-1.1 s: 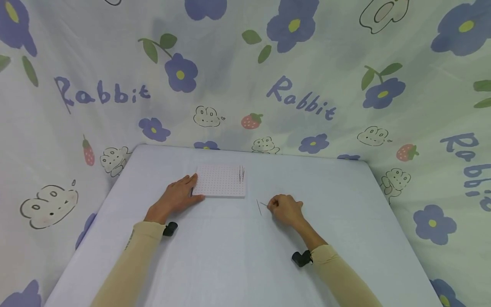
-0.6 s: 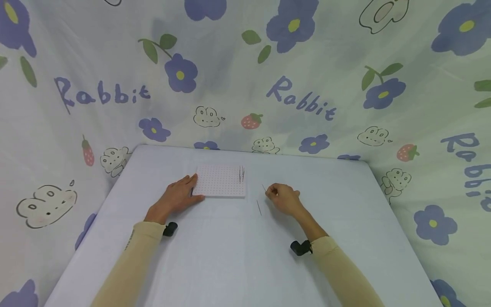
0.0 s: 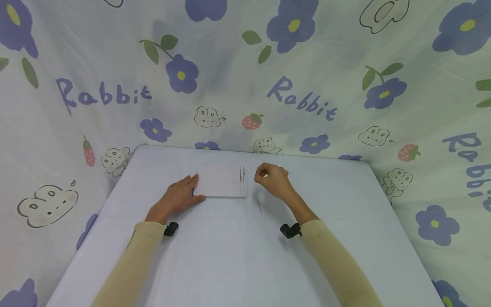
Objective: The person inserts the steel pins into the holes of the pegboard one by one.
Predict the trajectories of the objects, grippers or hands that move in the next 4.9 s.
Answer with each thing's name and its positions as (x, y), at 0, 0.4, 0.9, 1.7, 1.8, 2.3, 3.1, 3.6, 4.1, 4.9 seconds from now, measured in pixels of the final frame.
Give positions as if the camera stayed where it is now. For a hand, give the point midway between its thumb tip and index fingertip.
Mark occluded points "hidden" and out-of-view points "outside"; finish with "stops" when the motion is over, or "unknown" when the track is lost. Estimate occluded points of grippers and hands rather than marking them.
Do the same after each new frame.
thin steel pin: (256, 174) (245, 176) stops
right hand: (249, 177) (238, 176) (237, 177) (236, 180) (236, 181) (236, 182) (242, 167) (252, 193) (251, 206) (251, 207)

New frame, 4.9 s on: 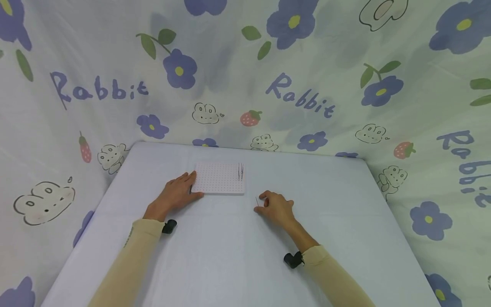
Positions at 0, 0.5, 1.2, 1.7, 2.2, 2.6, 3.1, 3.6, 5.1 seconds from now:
thin steel pin: (258, 204) (258, 202) (256, 202) (256, 204) (256, 204) (258, 203) (253, 180) (247, 174) hidden
right hand: (249, 204) (250, 205) (251, 207) (252, 208) (253, 208) (253, 205) (247, 185) (242, 175) unknown

